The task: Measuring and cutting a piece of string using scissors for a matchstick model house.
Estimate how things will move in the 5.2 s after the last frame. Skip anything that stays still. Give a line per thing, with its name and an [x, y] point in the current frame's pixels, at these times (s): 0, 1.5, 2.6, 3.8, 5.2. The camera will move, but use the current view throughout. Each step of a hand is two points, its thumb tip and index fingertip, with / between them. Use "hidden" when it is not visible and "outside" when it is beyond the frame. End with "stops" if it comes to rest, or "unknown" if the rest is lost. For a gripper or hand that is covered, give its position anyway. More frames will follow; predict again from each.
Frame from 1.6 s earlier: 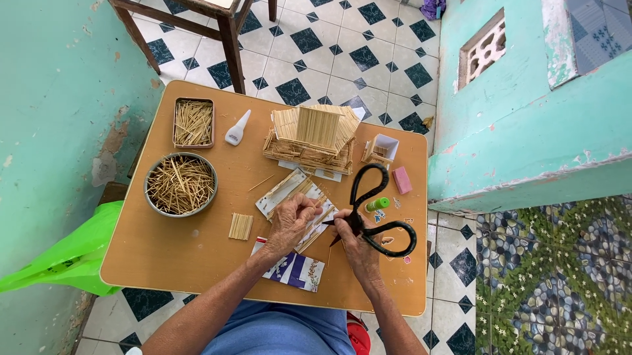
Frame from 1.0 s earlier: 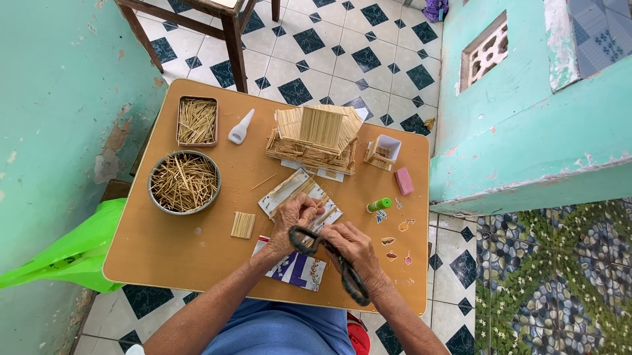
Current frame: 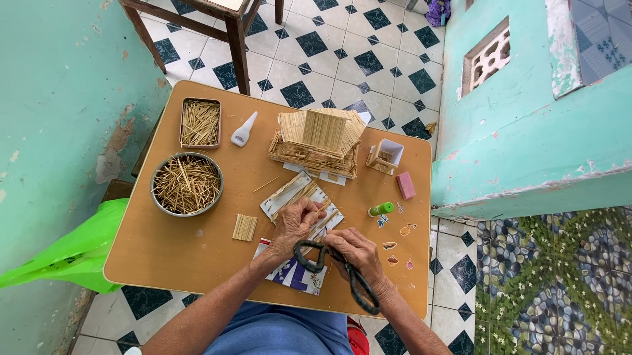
large black scissors: [335, 257] [364, 251] [345, 234] [366, 244] [346, 243]
right hand: [326, 247]/[322, 243] [342, 236]/[339, 236] [332, 233]/[327, 232] [344, 233]/[339, 230] [332, 235]/[326, 234]

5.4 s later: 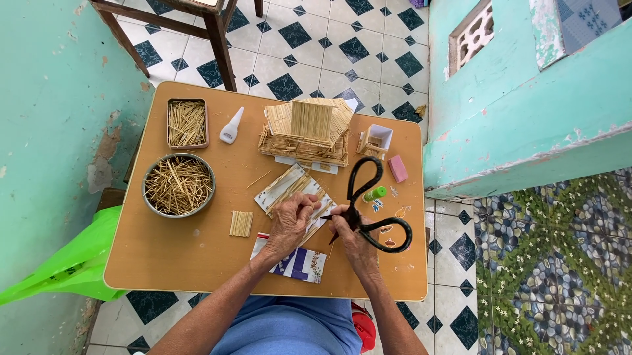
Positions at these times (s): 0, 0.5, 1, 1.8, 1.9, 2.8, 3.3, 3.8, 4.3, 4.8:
large black scissors: [358, 220] [427, 230] [422, 232] [401, 235] [399, 236] [395, 230] stops
short thin piece of string: hidden hidden hidden hidden hidden [341, 195] [337, 202] [327, 209] stops
left hand: [313, 204]/[313, 211] [313, 203]/[313, 208] [319, 197]/[318, 200] [319, 194]/[320, 195] [319, 197]/[320, 199] [341, 198]/[342, 199] [332, 195]/[333, 198] [321, 206]/[323, 209] stops
right hand: [333, 217]/[330, 215] [411, 225]/[406, 240] [412, 239]/[429, 238] [404, 227]/[392, 223] [390, 228]/[387, 216] [343, 198]/[344, 194] [341, 205]/[340, 205] [330, 211]/[330, 214] stops

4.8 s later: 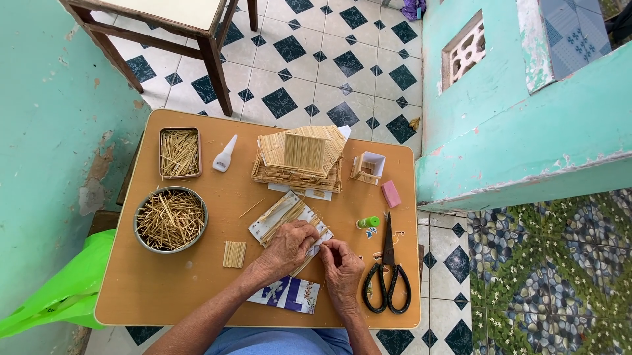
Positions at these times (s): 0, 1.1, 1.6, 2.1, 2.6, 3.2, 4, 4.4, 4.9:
left hand: [315, 237]/[316, 240] [316, 247]/[310, 255] [305, 243]/[309, 249] [322, 245]/[310, 248] [314, 237]/[310, 246] [312, 244]/[316, 245] stops

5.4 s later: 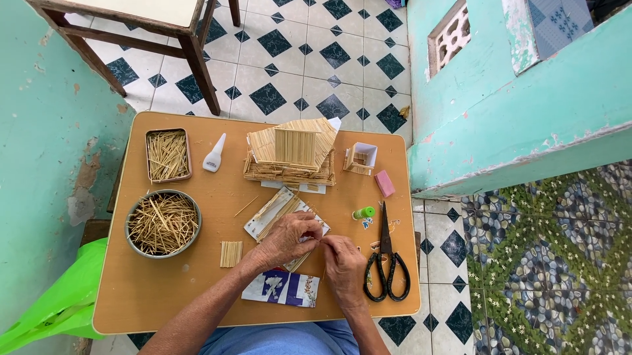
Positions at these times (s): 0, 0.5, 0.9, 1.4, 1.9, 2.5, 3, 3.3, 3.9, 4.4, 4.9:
large black scissors: [385, 251] [386, 253] [406, 256] [359, 276] [352, 287] [353, 285] [351, 284] [351, 283] [350, 283] [371, 281] [363, 284]
right hand: [325, 242]/[323, 239] [379, 275]/[397, 259] [401, 276]/[415, 263] [365, 310]/[377, 276] [350, 310]/[369, 280] [355, 303]/[370, 279] [350, 301]/[367, 278] [353, 300]/[367, 277] [352, 299]/[367, 277] [361, 299]/[387, 279] [357, 299]/[380, 282]

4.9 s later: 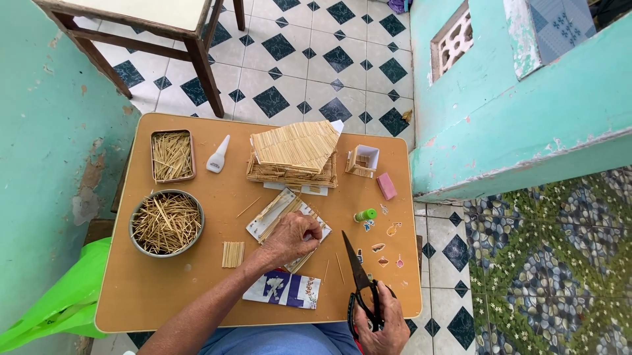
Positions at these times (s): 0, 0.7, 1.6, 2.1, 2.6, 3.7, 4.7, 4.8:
large black scissors: [363, 286] [350, 289] [348, 289] [352, 289] [350, 287] [348, 287] [363, 289] [357, 292]
right hand: [357, 301]/[381, 285] [347, 307]/[367, 286] [349, 307]/[366, 287] [353, 307]/[370, 288] [354, 303]/[367, 285] [352, 305]/[364, 284] [354, 311]/[378, 287] [351, 313]/[372, 289]

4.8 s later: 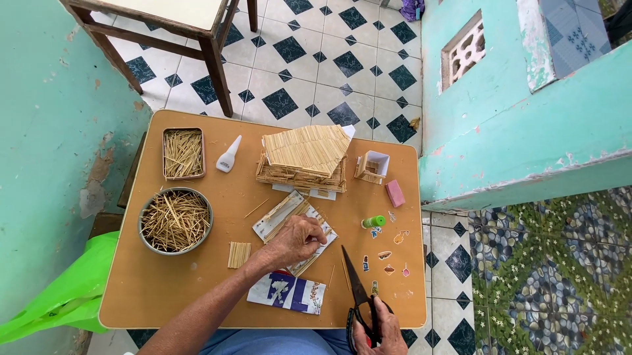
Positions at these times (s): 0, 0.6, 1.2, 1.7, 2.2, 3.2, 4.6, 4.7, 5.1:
large black scissors: [361, 299] [348, 296] [360, 299] [413, 289] [406, 288] stops
left hand: [316, 241]/[325, 243] [320, 243]/[325, 246] [318, 243]/[324, 247] [320, 232]/[324, 239] [310, 255]/[316, 248] [312, 262]/[313, 257] stops
right hand: [355, 320]/[377, 297] [344, 316]/[364, 296] [353, 319]/[376, 300] [399, 304]/[426, 294] [395, 305]/[419, 293] [390, 306]/[413, 292] [328, 251]/[325, 240] [327, 251]/[322, 243] [326, 246]/[325, 247]

